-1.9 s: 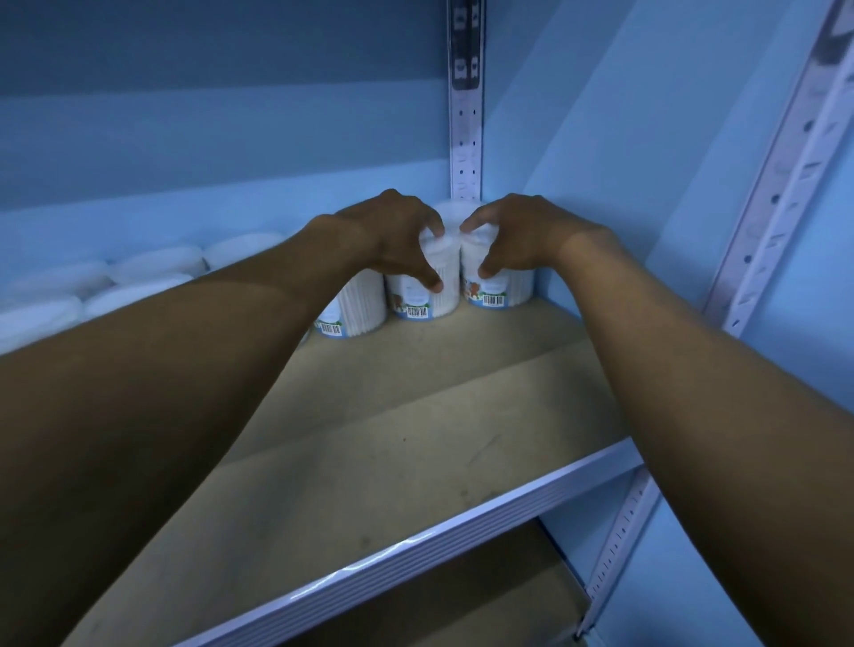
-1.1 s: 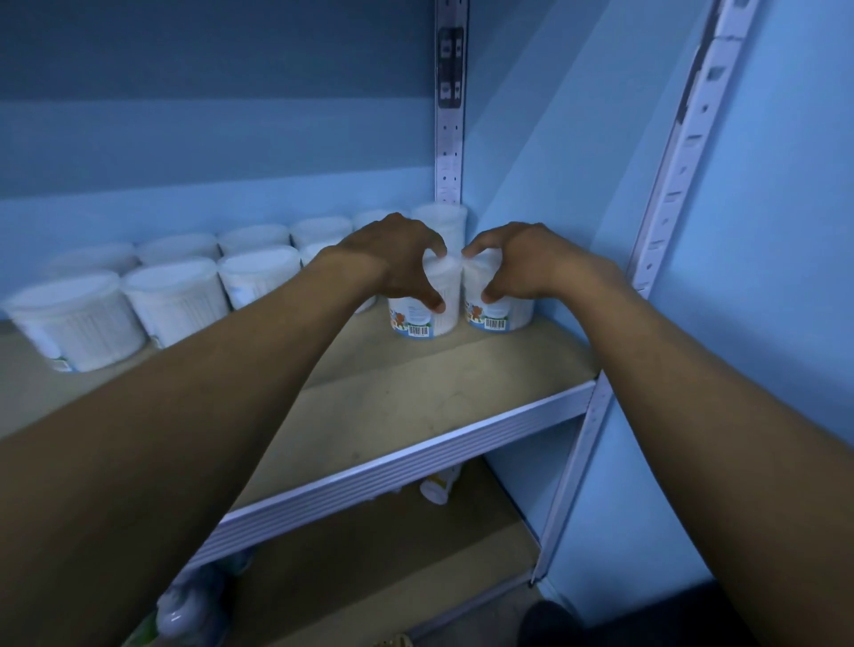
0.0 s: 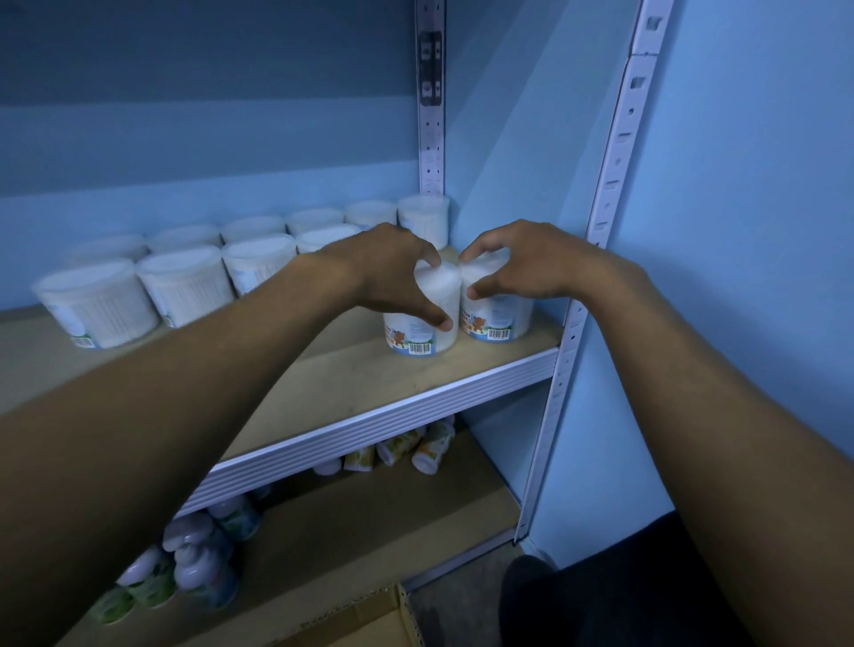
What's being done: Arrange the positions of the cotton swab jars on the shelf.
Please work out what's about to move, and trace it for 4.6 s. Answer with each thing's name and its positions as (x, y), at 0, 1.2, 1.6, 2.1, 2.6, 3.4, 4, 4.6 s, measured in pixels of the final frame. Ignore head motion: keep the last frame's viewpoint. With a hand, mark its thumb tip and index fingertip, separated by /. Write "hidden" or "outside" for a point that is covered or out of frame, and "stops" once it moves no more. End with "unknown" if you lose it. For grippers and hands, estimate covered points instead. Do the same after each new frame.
cotton swab jar: (422, 311) (423, 313) (423, 316) (426, 319) (424, 321) (422, 324) stops
left hand: (453, 323)/(438, 261) (450, 299)/(431, 269) (462, 301)/(421, 278) (462, 305)/(430, 266) (462, 306)/(440, 264) (468, 307)/(434, 280) (473, 310)/(437, 290) (473, 310)/(437, 290)
right hand: (467, 288)/(462, 256) (473, 283)/(478, 268) (488, 286)/(480, 273) (482, 292)/(475, 269) (476, 297)/(465, 264) stops

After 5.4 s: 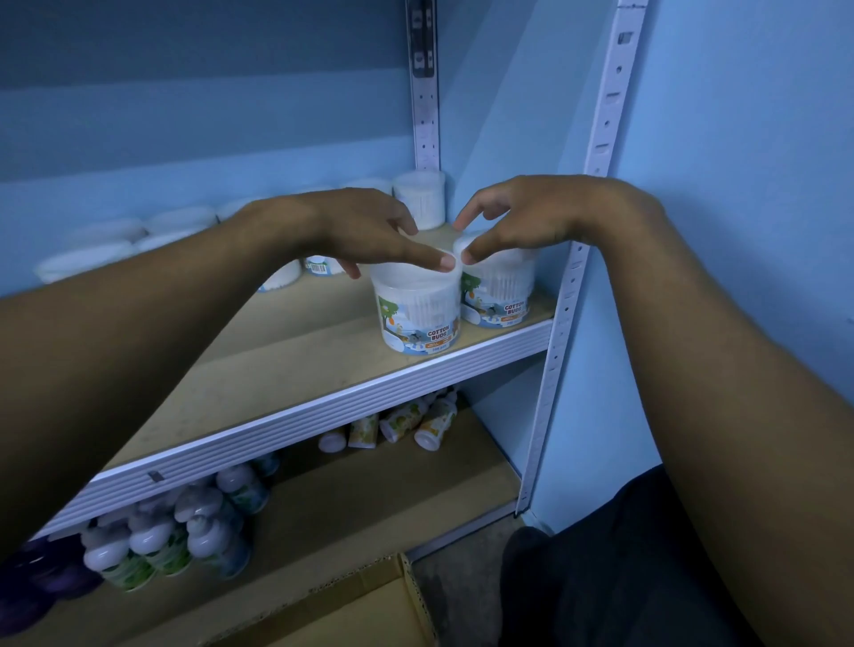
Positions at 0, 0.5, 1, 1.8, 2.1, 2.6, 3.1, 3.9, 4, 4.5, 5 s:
cotton swab jar: (280, 276) (280, 276) (280, 276) (262, 256) (261, 260) (253, 279) (235, 310) (214, 341) (211, 344) (203, 349) (207, 354)
cotton swab jar: (323, 264) (323, 264) (323, 264) (322, 243) (324, 248) (322, 266) (306, 294) (288, 316) (287, 319) (272, 332) (287, 331)
left hand: (454, 256)/(419, 233) (318, 252)/(309, 228) (266, 248)/(259, 207) (282, 249)/(273, 213) (283, 254)/(274, 218) (276, 274)/(266, 231) (258, 306)/(249, 256) (228, 329)/(227, 283) (221, 330)/(225, 285) (221, 325)/(214, 267) (215, 328)/(203, 296)
right hand: (461, 254)/(453, 227) (382, 233)/(380, 213) (301, 227)/(310, 193) (293, 237)/(293, 211) (296, 244)/(294, 216) (290, 260)/(288, 227) (278, 284)/(267, 246) (272, 311)/(249, 270) (273, 316)/(246, 276) (229, 300)/(242, 263) (273, 321)/(260, 296)

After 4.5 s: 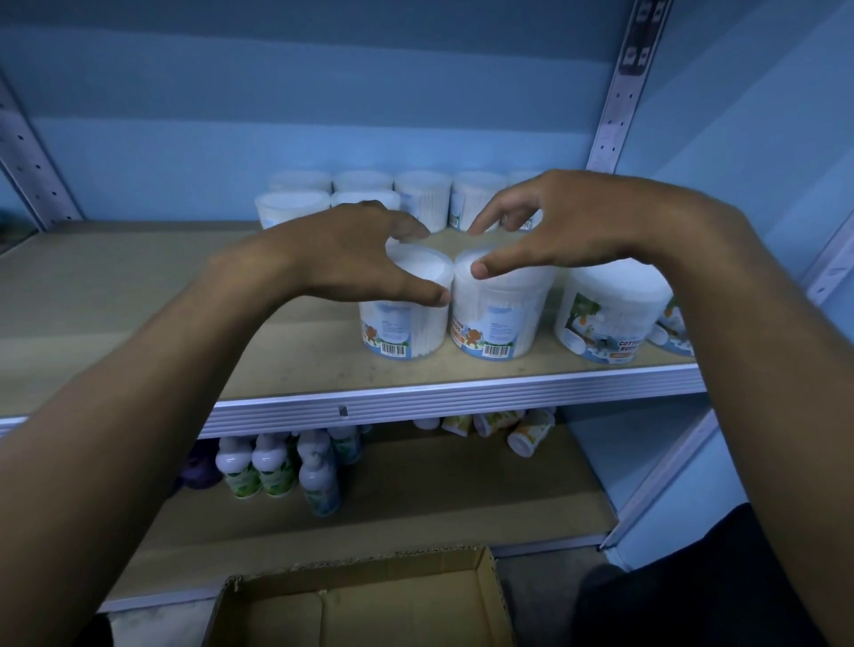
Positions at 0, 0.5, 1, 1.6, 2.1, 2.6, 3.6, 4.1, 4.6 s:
cotton swab jar: (404, 306) (411, 312) (412, 313) (413, 316) (421, 319) (422, 317) stops
cotton swab jar: (500, 306) (508, 308) (508, 310) (510, 315) (519, 319) stops
left hand: (444, 288)/(430, 231) (445, 290)/(419, 256) (451, 297)/(428, 258) (444, 303)/(436, 262) (466, 297)/(451, 241) (468, 293)/(446, 260) (471, 302)/(450, 262) stops
right hand: (468, 266)/(468, 233) (493, 295)/(478, 268) (480, 291)/(481, 266) (484, 299)/(482, 268) (495, 302)/(475, 256) (496, 308)/(474, 269) stops

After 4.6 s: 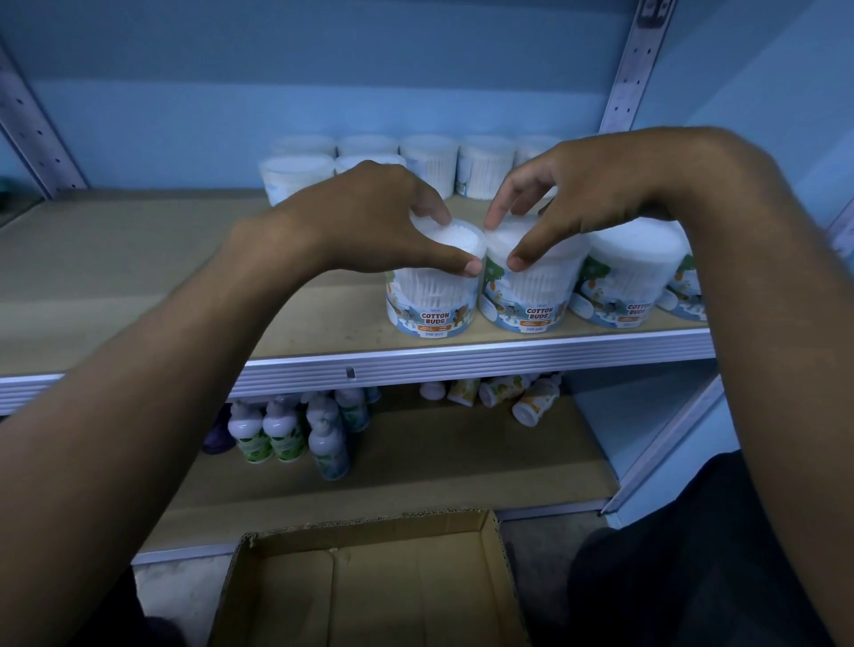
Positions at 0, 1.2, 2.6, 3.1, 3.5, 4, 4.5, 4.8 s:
cotton swab jar: (531, 276) (449, 296) stops
cotton swab jar: (295, 176) (295, 176) (233, 246) (203, 279) (194, 277) (192, 279) (201, 284) (200, 282)
cotton swab jar: (370, 163) (370, 163) (322, 239) (297, 275) (287, 276) (297, 278) stops
left hand: (481, 261)/(453, 220) (312, 166)/(297, 125) (261, 246)/(255, 195) (239, 278)/(233, 220) (231, 267)/(222, 198) (227, 253)/(230, 215) (247, 248)/(237, 199) (249, 251)/(261, 216)
right hand: (507, 271)/(487, 230) (340, 167)/(358, 131) (285, 214)/(299, 201) (272, 258)/(256, 226) (228, 234)/(248, 208) (258, 270)/(275, 233) (264, 256)/(279, 235) (270, 266)/(284, 238)

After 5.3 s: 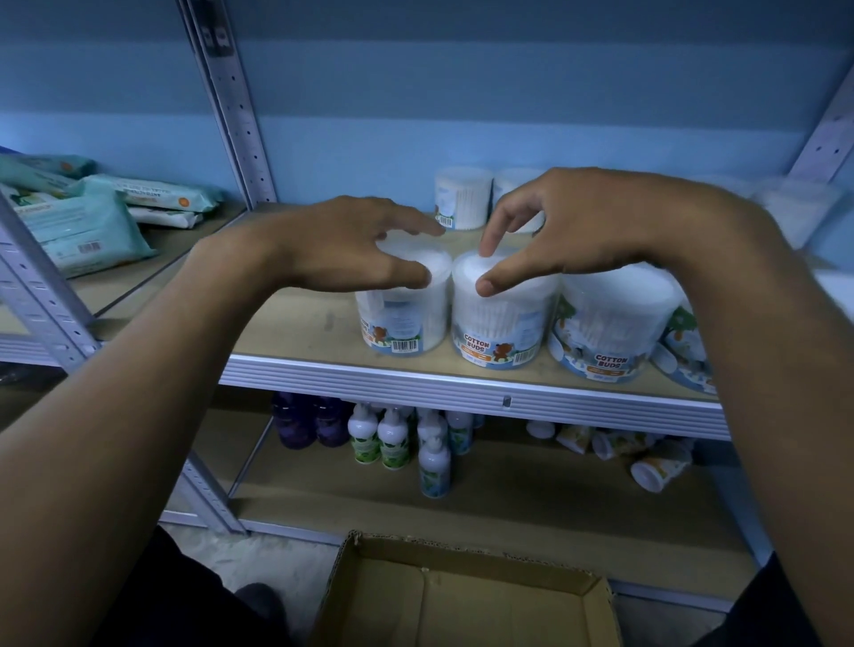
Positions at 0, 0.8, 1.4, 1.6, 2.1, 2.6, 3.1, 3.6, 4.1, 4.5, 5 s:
cotton swab jar: (403, 299) (405, 303) (405, 302) (406, 303) (406, 302) (406, 302) (406, 300) (416, 314) (416, 314) (416, 314) hidden
cotton swab jar: (502, 310) (503, 312) (504, 312) (504, 312) (504, 313) (504, 311) (504, 312) (524, 329) stops
left hand: (433, 272)/(449, 230) (425, 281)/(438, 231) (431, 287)/(441, 229) (426, 289)/(437, 235) (433, 286)/(433, 231) (435, 284)/(433, 236) (433, 286)/(433, 236) (439, 269)/(435, 220) (568, 234)/(554, 193) (727, 241)/(709, 201) (772, 206)/(762, 170)
right hand: (471, 285)/(480, 256) (480, 302)/(461, 260) (478, 300)/(458, 258) (480, 305)/(457, 266) (481, 305)/(456, 264) (480, 303)/(458, 265) (482, 305)/(456, 265) (492, 264)/(469, 210) (739, 266)/(713, 222) outside/(837, 244) (832, 207)/(830, 187)

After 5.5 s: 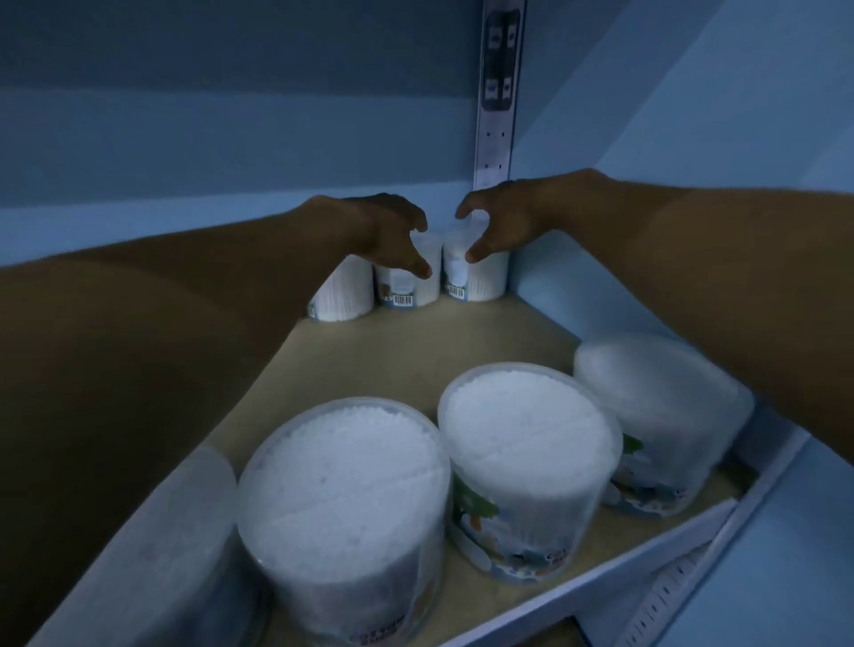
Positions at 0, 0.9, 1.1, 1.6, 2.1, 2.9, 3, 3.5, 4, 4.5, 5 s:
cotton swab jar: (408, 271) (410, 274) (410, 277) (416, 287) (419, 312) (419, 328) (418, 330) (418, 334) stops
cotton swab jar: (475, 263) (477, 269) (481, 272) (496, 288) (512, 310) (522, 320) (522, 319) (519, 317) stops
left hand: (434, 266)/(425, 220) (427, 266)/(427, 226) (431, 266)/(430, 228) (437, 276)/(436, 239) (442, 300)/(437, 258) (445, 314)/(413, 286) (452, 318)/(411, 291) (463, 309)/(444, 258) (472, 309)/(415, 280) (472, 310)/(414, 281) (461, 311)/(428, 266)
right hand: (463, 257)/(459, 208) (463, 255)/(452, 225) (468, 262)/(454, 232) (483, 277)/(464, 248) (490, 294)/(472, 267) (485, 297)/(486, 275) (487, 298)/(484, 276) (479, 290)/(482, 260) (509, 300)/(479, 275) (494, 302)/(480, 267) (482, 294)/(477, 261)

